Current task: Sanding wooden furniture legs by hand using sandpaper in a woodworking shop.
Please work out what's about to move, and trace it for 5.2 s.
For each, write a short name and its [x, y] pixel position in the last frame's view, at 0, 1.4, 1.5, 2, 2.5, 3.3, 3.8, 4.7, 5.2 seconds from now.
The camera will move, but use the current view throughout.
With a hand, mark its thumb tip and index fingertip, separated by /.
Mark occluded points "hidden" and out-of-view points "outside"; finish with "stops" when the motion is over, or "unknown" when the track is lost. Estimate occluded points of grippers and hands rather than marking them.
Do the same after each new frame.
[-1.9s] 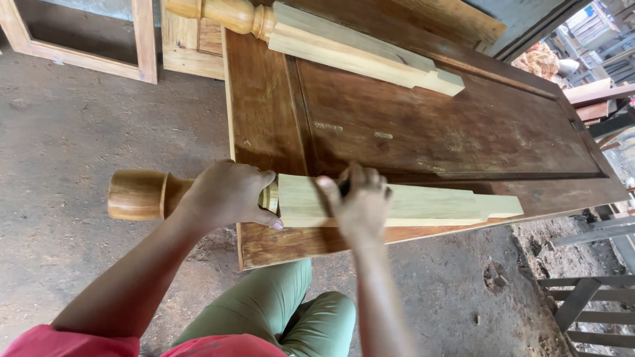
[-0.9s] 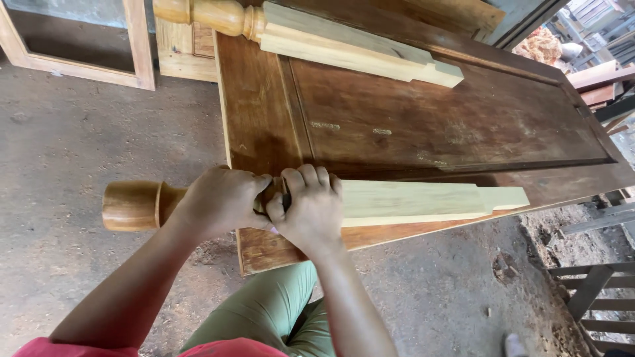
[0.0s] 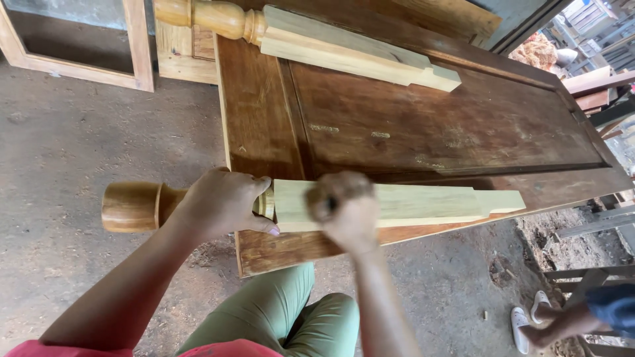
small dark piece of sandpaper: [330, 202] [288, 199] [284, 199] [350, 189] [418, 190] [409, 187] [387, 200] [468, 192] [417, 198]
right hand: [327, 196]/[327, 189] [292, 194]/[299, 178] [284, 198]/[291, 181] [346, 184]/[351, 177] [410, 185]/[410, 188] [400, 186]/[404, 184] [381, 195]/[383, 195] [461, 189]/[468, 188] [417, 190]/[421, 191]

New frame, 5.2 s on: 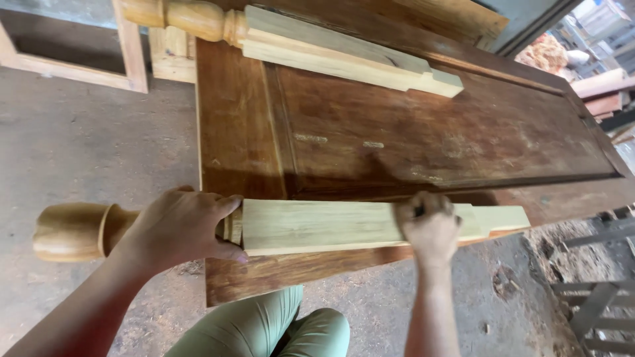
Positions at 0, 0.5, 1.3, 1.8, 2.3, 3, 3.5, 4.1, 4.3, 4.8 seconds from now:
small dark piece of sandpaper: [418, 209] [429, 197] [396, 197] [332, 199] [321, 201] [385, 193] [370, 200] [331, 207] [419, 198] [419, 195]
left hand: [242, 267]/[234, 198] [248, 267]/[235, 200] [234, 250]/[194, 209] [232, 247]/[190, 204] [231, 247]/[192, 207] [229, 249]/[191, 209] [229, 253]/[190, 203] stops
right hand: [418, 201]/[423, 201] [425, 188]/[436, 190] [390, 188]/[396, 189] [319, 188]/[331, 187] [304, 188]/[326, 194] [373, 180]/[381, 177] [355, 197]/[363, 196] [328, 197]/[332, 191] [412, 193]/[417, 190] [408, 188]/[433, 187]

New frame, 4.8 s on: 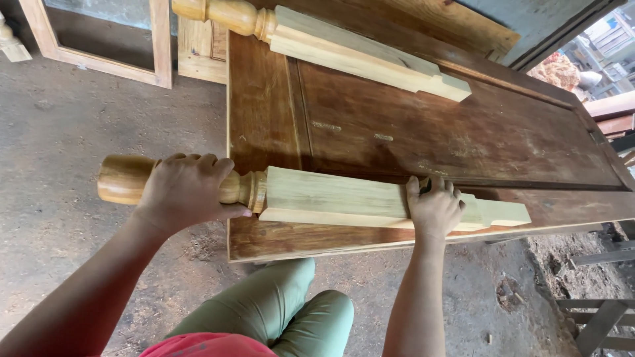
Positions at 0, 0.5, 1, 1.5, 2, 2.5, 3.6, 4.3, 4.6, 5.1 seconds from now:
small dark piece of sandpaper: [424, 186] [347, 187] [458, 189] [460, 193] [381, 194] [446, 195] [471, 203] [291, 185] [292, 190] [359, 184]
left hand: [249, 218]/[217, 172] [245, 216]/[213, 174] [229, 215]/[208, 178] [231, 220]/[212, 172] [232, 218]/[208, 175] [232, 219]/[207, 180] [238, 219]/[212, 173] [238, 220]/[215, 169] [236, 219]/[212, 169] [231, 217]/[211, 171]
right hand: [414, 178]/[437, 179] [346, 177]/[356, 178] [450, 182]/[467, 171] [451, 185]/[465, 184] [377, 186]/[389, 191] [441, 186]/[458, 191] [452, 190]/[481, 197] [278, 176]/[308, 177] [281, 184]/[301, 191] [344, 176]/[364, 176]

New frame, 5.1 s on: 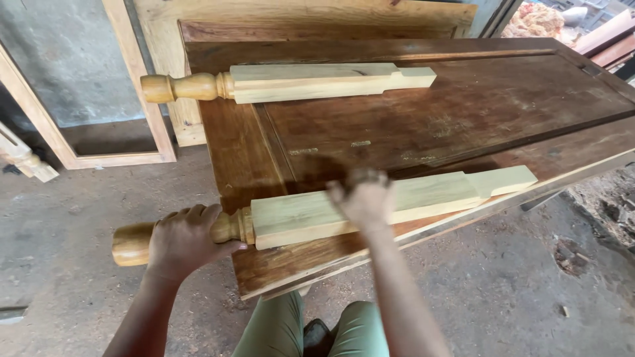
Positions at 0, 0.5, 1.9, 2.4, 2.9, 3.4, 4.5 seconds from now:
small dark piece of sandpaper: [348, 188] [390, 181] [324, 192] [435, 178] [424, 174] [442, 177] [340, 183]
right hand: [331, 185]/[351, 180] [372, 178]/[390, 175] [323, 187]/[337, 187] [423, 173]/[436, 165] [416, 168]/[438, 165] [430, 170]/[449, 171] [328, 182]/[341, 177]

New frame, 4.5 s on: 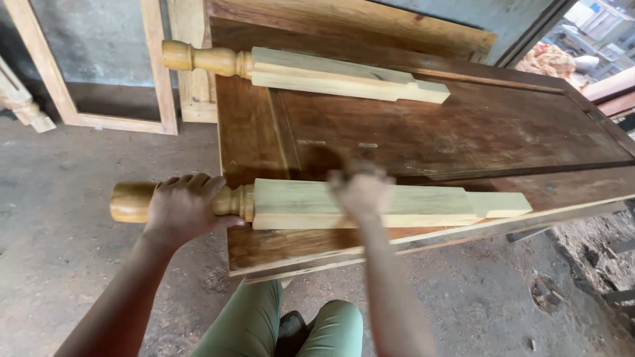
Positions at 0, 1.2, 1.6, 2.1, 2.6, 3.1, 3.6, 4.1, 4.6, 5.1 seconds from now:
wooden furniture leg with turned varnished end: [310, 204] [311, 211] [307, 201] [301, 208] [304, 207] [314, 191] [305, 181] [311, 183] [309, 180] [307, 177]
small dark piece of sandpaper: [346, 178] [424, 185] [274, 187] [430, 181] [470, 178] [504, 225] [411, 166] [271, 166] [324, 152] [324, 149]
left hand: [241, 222]/[217, 179] [243, 228]/[222, 188] [241, 224]/[218, 190] [232, 224]/[212, 194] [254, 232]/[237, 185] [256, 211]/[234, 182] [248, 176]/[232, 160] [244, 147]/[233, 156] [246, 144]/[235, 151] [244, 137]/[232, 147]
right hand: [335, 175]/[348, 173] [411, 179]/[437, 174] [264, 185]/[291, 180] [417, 174]/[442, 170] [459, 172]/[470, 174] [533, 206]/[522, 205] [401, 157]/[412, 154] [247, 169]/[279, 159] [308, 149]/[333, 139] [314, 147]/[332, 142]

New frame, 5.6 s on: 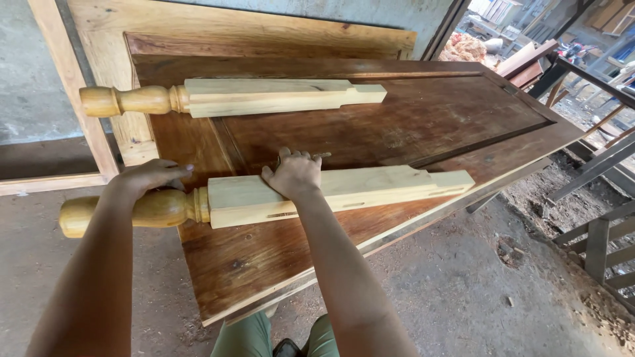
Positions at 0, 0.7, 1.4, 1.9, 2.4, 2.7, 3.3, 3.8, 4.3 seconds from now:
wooden furniture leg with turned varnished end: [268, 196] [270, 201] [268, 203] [269, 211] stops
small dark piece of sandpaper: [279, 162] [283, 171] [280, 170] [260, 190] [304, 183] [346, 176] [329, 184] [208, 204] [368, 169]
left hand: [192, 168]/[183, 173] [200, 161]/[196, 171] [200, 183]/[182, 182] [200, 193]/[186, 200] stops
right hand: [264, 169]/[286, 154] [273, 171]/[295, 164] [268, 176]/[291, 164] [247, 186]/[272, 174] [289, 183]/[306, 178] [328, 173]/[353, 165] [314, 181]/[319, 170] [209, 199]/[229, 191] [354, 166]/[375, 156]

